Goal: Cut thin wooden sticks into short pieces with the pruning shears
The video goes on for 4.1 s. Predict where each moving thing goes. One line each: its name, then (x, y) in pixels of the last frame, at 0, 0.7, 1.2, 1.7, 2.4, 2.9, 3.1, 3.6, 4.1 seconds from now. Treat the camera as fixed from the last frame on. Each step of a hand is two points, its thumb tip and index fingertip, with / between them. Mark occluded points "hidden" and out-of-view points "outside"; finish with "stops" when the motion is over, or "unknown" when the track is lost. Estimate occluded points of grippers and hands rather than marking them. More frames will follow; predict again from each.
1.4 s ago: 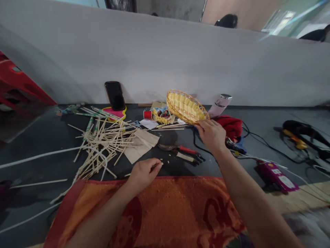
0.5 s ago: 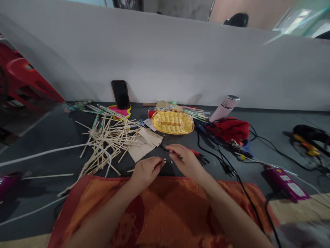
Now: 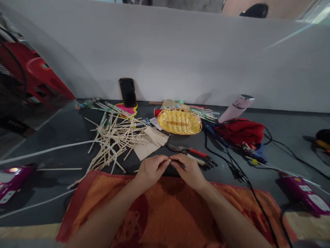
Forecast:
thin wooden stick: (154, 165) (159, 163) (160, 162) (160, 164) (161, 163) (161, 163) (159, 162) (158, 160) (157, 158)
left hand: (168, 162)/(170, 164) (168, 162)/(170, 161) (168, 162)/(170, 164) (168, 162)/(169, 162) (168, 162)/(167, 163) (168, 163)/(166, 164) (166, 161)/(165, 163) (164, 159)/(163, 160) (163, 158)/(162, 159)
right hand: (173, 162)/(169, 160) (173, 162)/(170, 162) (173, 162)/(171, 163) (173, 162)/(171, 164) (173, 162)/(171, 164) (172, 162)/(170, 164) (175, 161)/(172, 161) (184, 157)/(181, 158) (190, 157)/(192, 156)

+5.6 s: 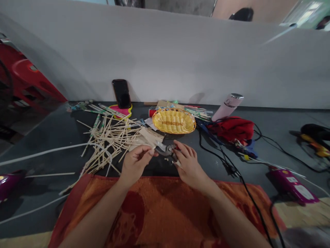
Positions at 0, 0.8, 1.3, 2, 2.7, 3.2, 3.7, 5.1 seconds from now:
left hand: (153, 151)/(155, 153) (157, 155)/(160, 156) (157, 158)/(161, 158) (157, 159)/(159, 164) (158, 157)/(159, 158) (156, 156)/(158, 160) stops
right hand: (179, 163)/(171, 152) (174, 164)/(169, 155) (174, 167)/(170, 145) (179, 169)/(169, 147) (179, 166)/(171, 146) stops

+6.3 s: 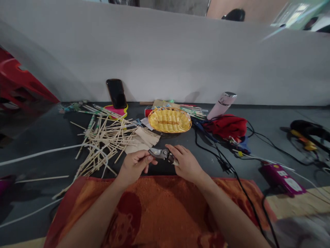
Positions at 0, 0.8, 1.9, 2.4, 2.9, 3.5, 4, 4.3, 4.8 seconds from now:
pruning shears with red and cream handles: (170, 156) (178, 146) (182, 148) stops
thin wooden stick: (145, 158) (147, 157) (150, 164) (149, 159) (146, 160) (143, 159) (145, 159) stops
left hand: (152, 156)/(153, 162) (153, 156)/(155, 156) (159, 165)/(162, 166) (156, 158)/(158, 157) (156, 160)/(158, 159) (154, 157)/(154, 160) (154, 158)/(157, 155) stops
right hand: (177, 163)/(166, 146) (179, 152)/(180, 142) (167, 162)/(166, 176) (166, 162)/(163, 164) (168, 163)/(163, 162) (163, 168)/(161, 167) (175, 152)/(171, 152) (171, 159)/(171, 159) (164, 165)/(161, 167)

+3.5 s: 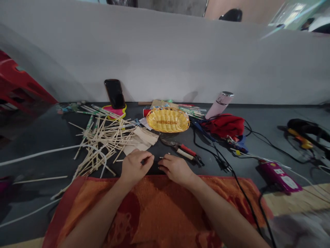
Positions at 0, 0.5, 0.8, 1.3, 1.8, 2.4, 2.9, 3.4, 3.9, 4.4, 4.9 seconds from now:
thin wooden stick: (141, 158) (143, 159) (143, 159) (143, 160) (148, 162) stops
short wooden stick piece: (159, 166) (159, 166) (159, 166) (159, 166) (161, 159) (162, 160) (161, 161) (163, 159) (162, 160) stops
left hand: (152, 157)/(152, 159) (152, 157)/(156, 154) (152, 157)/(155, 154) (152, 158)/(155, 155) (157, 161)/(161, 161) (159, 162)/(162, 163) (158, 164)/(161, 164) (159, 161)/(160, 163) (159, 162)/(161, 164) stops
right hand: (161, 167)/(159, 166) (173, 152)/(170, 152) (170, 159)/(169, 158) (162, 165)/(159, 166) (164, 163)/(161, 160) (164, 164)/(161, 159) (165, 162)/(161, 163) (166, 160)/(165, 161) (164, 164)/(161, 164) (166, 164)/(163, 166) (163, 165)/(158, 161)

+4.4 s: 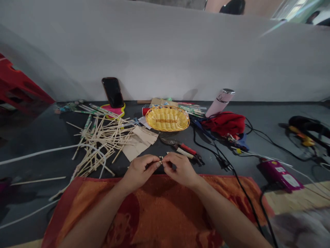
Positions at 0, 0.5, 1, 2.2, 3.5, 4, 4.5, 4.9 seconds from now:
right hand: (166, 163)/(163, 165) (162, 165)/(158, 161) stops

